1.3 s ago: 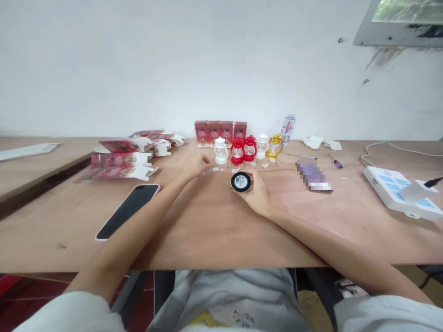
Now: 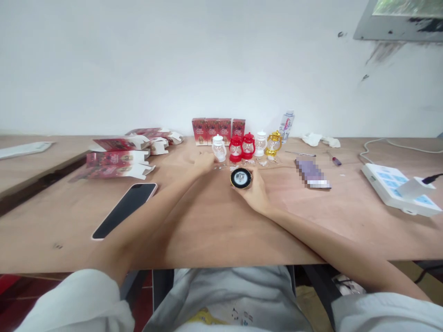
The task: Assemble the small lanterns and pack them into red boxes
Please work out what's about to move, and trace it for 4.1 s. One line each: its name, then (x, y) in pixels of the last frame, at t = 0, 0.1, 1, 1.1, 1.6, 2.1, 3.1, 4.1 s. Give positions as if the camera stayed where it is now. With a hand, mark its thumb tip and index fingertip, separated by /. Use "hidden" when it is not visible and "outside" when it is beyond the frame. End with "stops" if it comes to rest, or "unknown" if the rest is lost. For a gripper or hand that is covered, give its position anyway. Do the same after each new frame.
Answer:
white battery cover: (202, 170) (202, 170) (202, 170) (202, 170) (202, 170) (202, 170) (234, 171) (237, 179)
left hand: (219, 166)/(217, 167) (219, 167)/(216, 167) (243, 174)/(240, 175) (242, 175)/(240, 175) (239, 187)/(244, 177) (200, 162)/(201, 158) (231, 176)/(232, 173) (231, 185)/(238, 180)

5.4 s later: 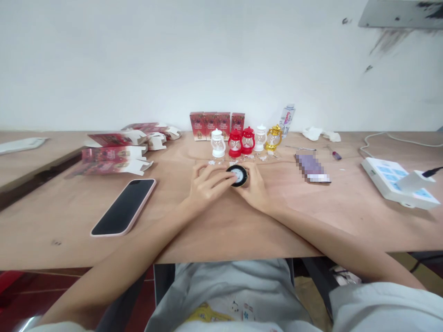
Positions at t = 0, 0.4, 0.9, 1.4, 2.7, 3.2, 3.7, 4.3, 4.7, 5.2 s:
left hand: (230, 180)/(238, 180) (234, 179)/(235, 176) (238, 181)/(233, 165) (240, 190)/(234, 176) unknown

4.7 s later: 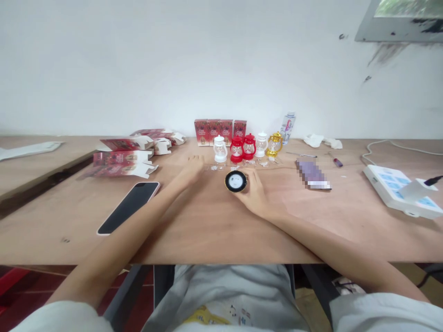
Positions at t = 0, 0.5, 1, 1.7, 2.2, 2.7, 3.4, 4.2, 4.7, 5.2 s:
bronze mini lantern: (236, 182) (236, 181) (233, 186) (233, 186) (228, 189) (228, 190) (228, 190) (241, 174) (240, 176) (237, 179)
white battery cover: (236, 182) (235, 181) (233, 187) (230, 187) (228, 188) (228, 188) (228, 190) hidden hidden hidden
thin wire lantern handle: hidden hidden (197, 172) (197, 172) hidden hidden hidden hidden (215, 178) (212, 177)
left hand: (200, 166)/(203, 165) (222, 175)/(225, 174) (229, 186)/(233, 184) (227, 191)/(237, 188) (232, 189)/(231, 180) (232, 191)/(231, 183) (218, 174)/(218, 168) (203, 172)/(204, 173) (215, 164)/(210, 168) (211, 160)/(206, 165)
right hand: (232, 187)/(237, 173) (231, 187)/(235, 174) (230, 190)/(231, 177) (232, 190)/(231, 178) (231, 191)/(229, 180) (232, 191)/(228, 180) (232, 192)/(228, 179) (240, 175)/(253, 164) (250, 167)/(244, 171) (247, 172)/(240, 172)

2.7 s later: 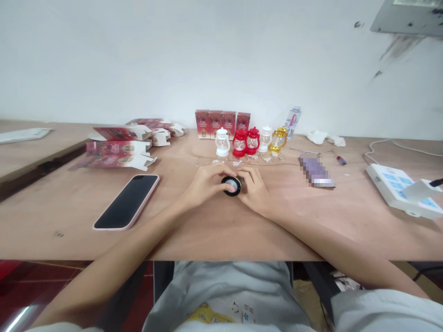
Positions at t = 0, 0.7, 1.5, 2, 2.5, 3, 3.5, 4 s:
bronze mini lantern: (232, 185) (232, 185) (244, 169) (243, 172) (240, 174) (237, 176) stops
left hand: (237, 187)/(235, 178) (222, 168)/(221, 163) (205, 166)/(205, 167) (219, 158)/(213, 163) (215, 154)/(209, 159) (219, 158)/(213, 161) (219, 160)/(215, 163) (216, 165)/(221, 165)
right hand: (235, 187)/(232, 175) (235, 188)/(232, 175) (244, 171)/(258, 159) (254, 162)/(247, 166) (251, 167)/(243, 167) (247, 169)/(241, 168) stops

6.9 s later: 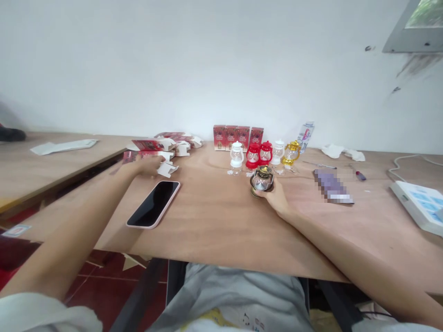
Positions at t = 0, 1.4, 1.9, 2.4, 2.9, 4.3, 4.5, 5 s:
bronze mini lantern: (262, 181) (264, 178) (264, 178) (264, 178) (264, 178) (264, 178) (261, 182) (276, 156)
red printed lantern box: (147, 167) (221, 181) (220, 188) (222, 191) (224, 194) (229, 178) (229, 183) (236, 189)
left hand: (163, 177)/(163, 165) (236, 195)/(237, 189) (236, 200)/(239, 183) (238, 203)/(241, 193) (241, 206)/(242, 199) (235, 185)/(212, 156) (234, 184)/(213, 152) (239, 195)/(226, 165)
right hand: (252, 191)/(260, 174) (246, 198)/(246, 186) (250, 195)/(246, 189) (252, 196)/(247, 193) (244, 204)/(246, 197) (238, 215)/(227, 212) (250, 196)/(249, 183) (270, 160)/(290, 130)

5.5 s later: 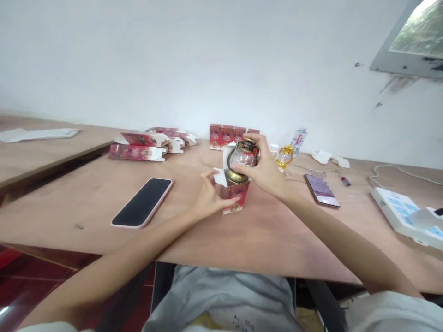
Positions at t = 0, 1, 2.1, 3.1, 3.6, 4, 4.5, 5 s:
bronze mini lantern: (242, 160) (234, 176) (235, 185) hidden hidden hidden hidden hidden
red printed lantern box: (233, 193) (233, 193) (233, 195) (233, 193) (271, 112) (269, 129) (262, 139) (262, 140)
left hand: (239, 198)/(219, 175) (239, 199)/(223, 167) (236, 200)/(233, 163) (238, 199)/(222, 171) (218, 179)/(216, 173) (222, 193)/(223, 188) (222, 193)/(224, 188) (225, 194)/(226, 188)
right hand: (232, 165)/(242, 136) (233, 179)/(229, 177) (245, 177)/(239, 159) (243, 184)/(231, 177) (275, 125)/(290, 92) (269, 129)/(275, 114) (258, 141)/(260, 132) (227, 156)/(227, 145)

